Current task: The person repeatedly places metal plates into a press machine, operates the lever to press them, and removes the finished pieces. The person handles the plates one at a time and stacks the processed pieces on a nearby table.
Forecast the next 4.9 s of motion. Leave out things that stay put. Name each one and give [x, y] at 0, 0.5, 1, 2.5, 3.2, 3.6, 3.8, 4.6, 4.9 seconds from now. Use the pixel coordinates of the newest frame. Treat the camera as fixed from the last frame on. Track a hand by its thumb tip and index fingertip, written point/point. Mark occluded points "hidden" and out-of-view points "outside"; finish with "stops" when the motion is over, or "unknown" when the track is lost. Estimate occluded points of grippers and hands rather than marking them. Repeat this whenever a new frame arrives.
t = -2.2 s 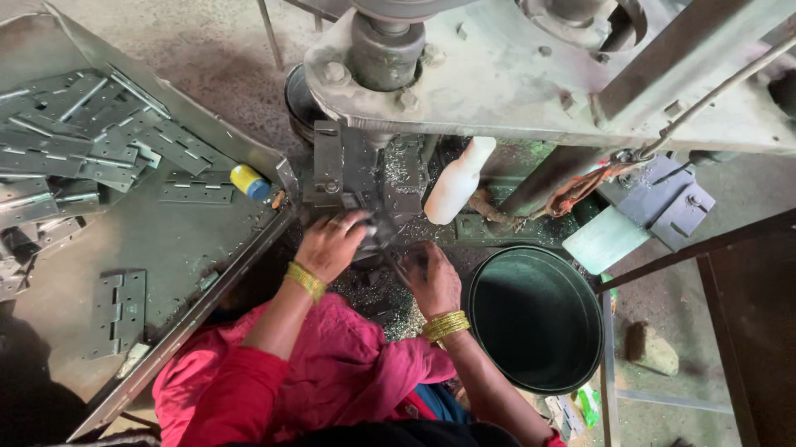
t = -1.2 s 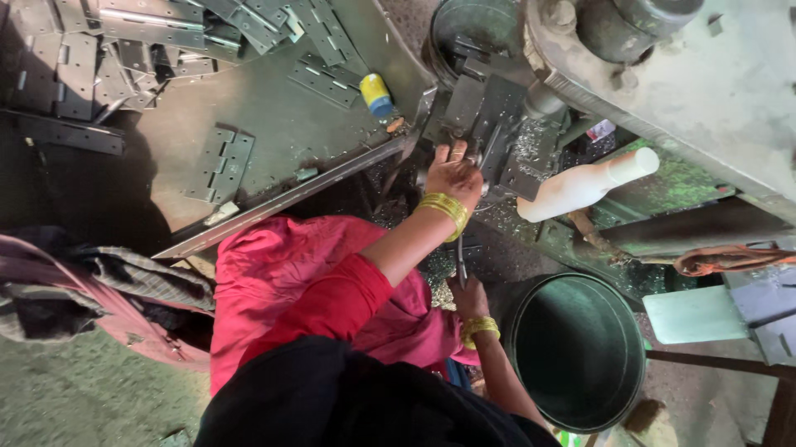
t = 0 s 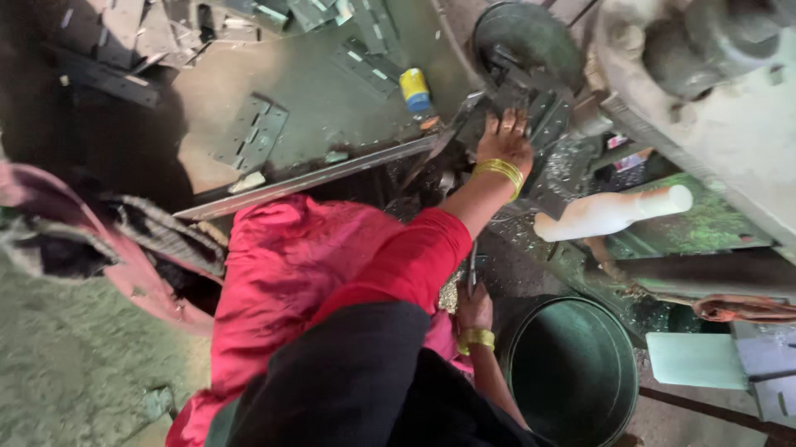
metal press lever: [473, 271] [494, 262] [532, 296] [479, 263] [473, 264] [476, 268] [484, 268] [482, 264] [483, 261]
steel hinge plate: [532, 114] [552, 122] [552, 122] hidden hidden hidden hidden hidden hidden
steel hinge plate: [250, 134] [264, 113] [485, 221] [530, 150] [531, 139] [538, 150] [543, 152] [546, 134] [547, 124]
left hand: [511, 152]/[512, 133] [265, 122]/[241, 101] [482, 206]/[470, 173] [495, 182]/[499, 168] [499, 168]/[504, 154] [490, 179]/[508, 161] [499, 180]/[509, 164] [511, 169]/[523, 140] [508, 161]/[520, 138]
right hand: [454, 285]/[465, 293] [486, 271]/[498, 271] [476, 229]/[478, 220] [468, 273]/[479, 286] [464, 276]/[475, 288] [467, 274]/[476, 287] [463, 278]/[471, 286] stops

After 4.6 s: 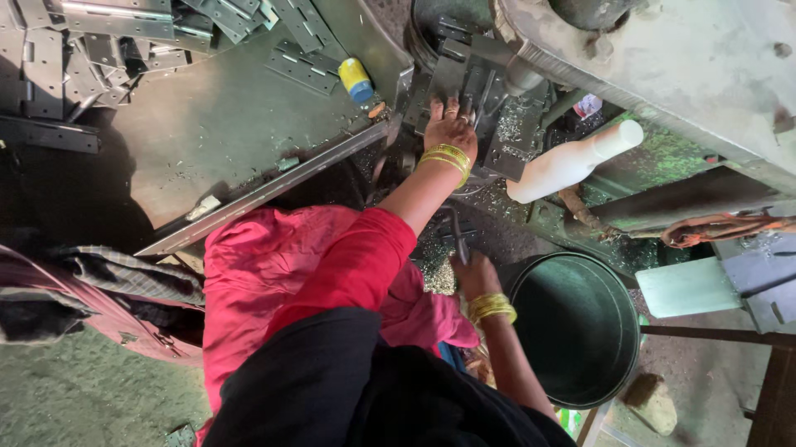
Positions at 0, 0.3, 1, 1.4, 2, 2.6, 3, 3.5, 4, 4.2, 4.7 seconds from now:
metal press lever: [459, 241] [458, 237] [450, 233] [452, 254] [486, 247] [486, 247] [486, 247] [486, 247] [486, 247] [486, 247] [457, 248]
steel hinge plate: [478, 99] [476, 90] [479, 55] [482, 70] [482, 139] [465, 142] [480, 142] [496, 164] [465, 159] [466, 154] [474, 121]
left hand: [463, 141]/[470, 110] [459, 135]/[467, 109] [472, 103]/[471, 81] [468, 125]/[475, 93] [451, 198]/[460, 137] [443, 195]/[439, 152] [467, 151]/[473, 132] [456, 208]/[469, 171] [442, 184]/[452, 169] [461, 195]/[459, 170] [451, 150]/[454, 145]
right hand: [449, 259]/[460, 265] [447, 261]/[461, 269] [446, 253]/[461, 262] [443, 266]/[458, 272] [483, 227]/[495, 214] [502, 228]/[506, 224] [500, 237]/[504, 235] [503, 241]/[508, 238] [495, 247]/[500, 242] [484, 242]/[491, 236] [446, 262]/[460, 258]

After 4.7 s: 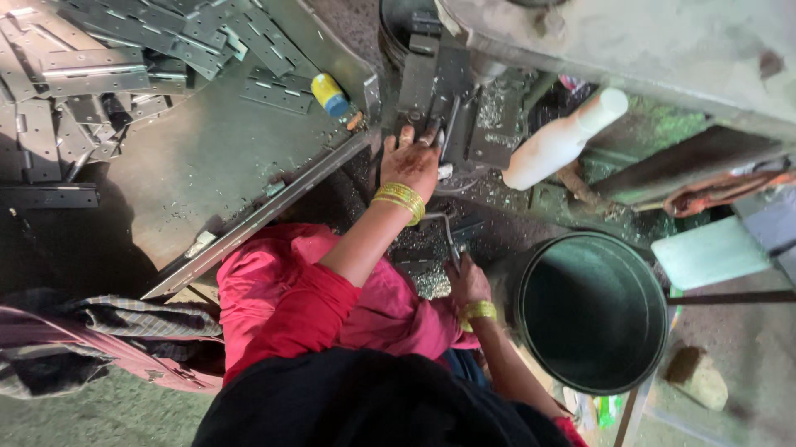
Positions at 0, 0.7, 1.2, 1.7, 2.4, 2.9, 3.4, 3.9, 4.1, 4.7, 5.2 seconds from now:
metal press lever: [453, 248] [461, 234] [455, 245] [467, 247] [477, 235] [477, 235] [477, 235] [477, 235] [477, 235] [460, 246] [462, 233]
steel hinge plate: [445, 124] [458, 94] [453, 77] [457, 74] [464, 84] [464, 84] [464, 84] [464, 84] [464, 84] hidden hidden
steel hinge plate: [279, 92] [279, 92] [279, 92] [279, 92] [291, 118] [244, 141] [233, 126] [391, 85] [451, 150] [458, 122] [449, 98]
left hand: [433, 153]/[436, 148] [446, 128]/[447, 104] [454, 112]/[449, 91] [460, 115]/[458, 93] [293, 147]/[294, 116] [272, 157]/[223, 129] [241, 140]/[218, 126] [395, 122]/[401, 104] [440, 172]/[452, 154] [445, 153]/[445, 130] [443, 138]/[441, 136]
right hand: [448, 263]/[462, 258] [454, 263]/[467, 265] [454, 256]/[469, 261] [452, 272]/[468, 268] [520, 189]/[530, 185] [506, 213]/[516, 209] [497, 222]/[504, 219] [490, 227]/[497, 226] [488, 225]/[494, 223] [453, 259]/[467, 260] [454, 253]/[470, 258]

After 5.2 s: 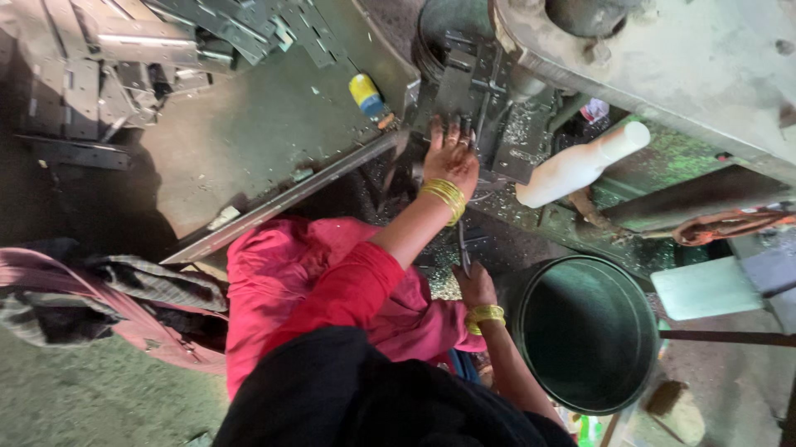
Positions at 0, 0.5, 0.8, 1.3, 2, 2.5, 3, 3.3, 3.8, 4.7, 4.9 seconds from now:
metal press lever: [464, 252] [468, 247] [469, 256] [480, 258] [480, 253] [481, 254] [461, 264] [477, 251] [464, 262] [471, 253] [458, 269]
steel hinge plate: [473, 122] [477, 116] [481, 112] [473, 135] [493, 164] [475, 170] [470, 139] [477, 133] [473, 134] [479, 109] [477, 100]
left hand: [457, 160]/[455, 158] [453, 149]/[453, 127] [470, 156]/[474, 129] [462, 179]/[470, 148] [507, 193]/[503, 162] [479, 202]/[479, 189] [455, 180]/[454, 188] [461, 178]/[460, 173] [460, 177]/[458, 174] [465, 143]/[459, 136] [469, 135]/[461, 128]
right hand: [454, 272]/[468, 279] [456, 273]/[469, 278] [458, 274]/[472, 280] [480, 274]/[496, 260] [471, 258]/[496, 240] [466, 263]/[488, 243] [456, 276]/[466, 277] [465, 273]/[481, 278] [460, 272]/[473, 278] stops

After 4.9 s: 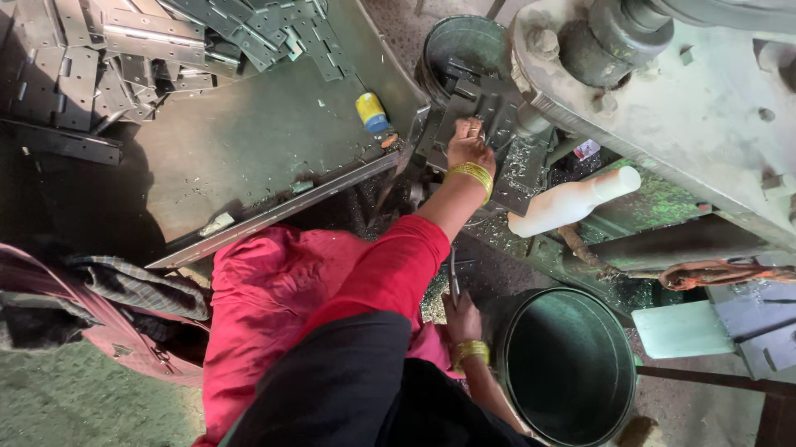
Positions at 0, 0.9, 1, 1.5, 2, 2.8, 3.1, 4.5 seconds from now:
metal press lever: [454, 281] [490, 244] [490, 244] [490, 244] [471, 257] [467, 262] [459, 267] [473, 260]
steel hinge plate: [323, 52] [348, 64] [346, 98] [457, 170] [488, 162] [489, 135] [489, 128] [484, 171]
left hand: [480, 150]/[473, 143] [333, 56]/[338, 47] [328, 78]/[335, 76] [438, 148]/[437, 133] [473, 183]/[470, 178] [474, 167]/[479, 147] [478, 160]/[482, 137] [466, 202]/[464, 191]
right hand: [453, 287]/[465, 295] [531, 235]/[543, 226] [525, 233]/[537, 225] [502, 237]/[513, 234] [461, 269]/[476, 267] [452, 284]/[467, 288] [450, 285]/[462, 291] [462, 271]/[480, 264]

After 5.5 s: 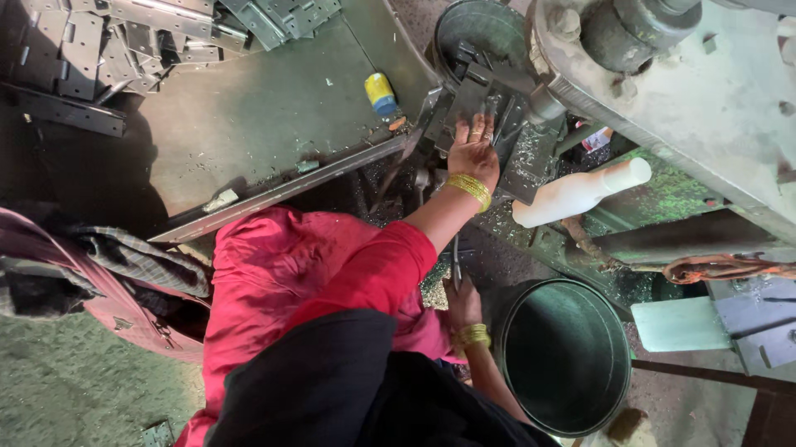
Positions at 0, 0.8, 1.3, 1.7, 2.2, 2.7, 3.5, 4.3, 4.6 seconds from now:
metal press lever: [455, 267] [480, 259] [480, 259] [480, 259] [486, 244] [478, 257] [472, 254] [499, 266] [487, 249]
steel hinge plate: [72, 113] [72, 113] [68, 125] [476, 172] [493, 159] [494, 144] [501, 108] [513, 122] [496, 164]
left hand: [482, 152]/[481, 133] [406, 156]/[414, 130] [129, 161]/[116, 165] [442, 164]/[443, 144] [478, 193]/[472, 188] [491, 171]/[502, 156] [486, 148]/[486, 133] [514, 164]/[508, 129] [469, 202]/[478, 169]
right hand: [450, 275]/[464, 281] [490, 269]/[513, 254] [516, 239]/[534, 226] [501, 240]/[518, 229] [488, 251]/[504, 240] [461, 279]/[475, 282] [455, 279]/[465, 283] [495, 265]/[514, 251] [474, 259]/[499, 246]

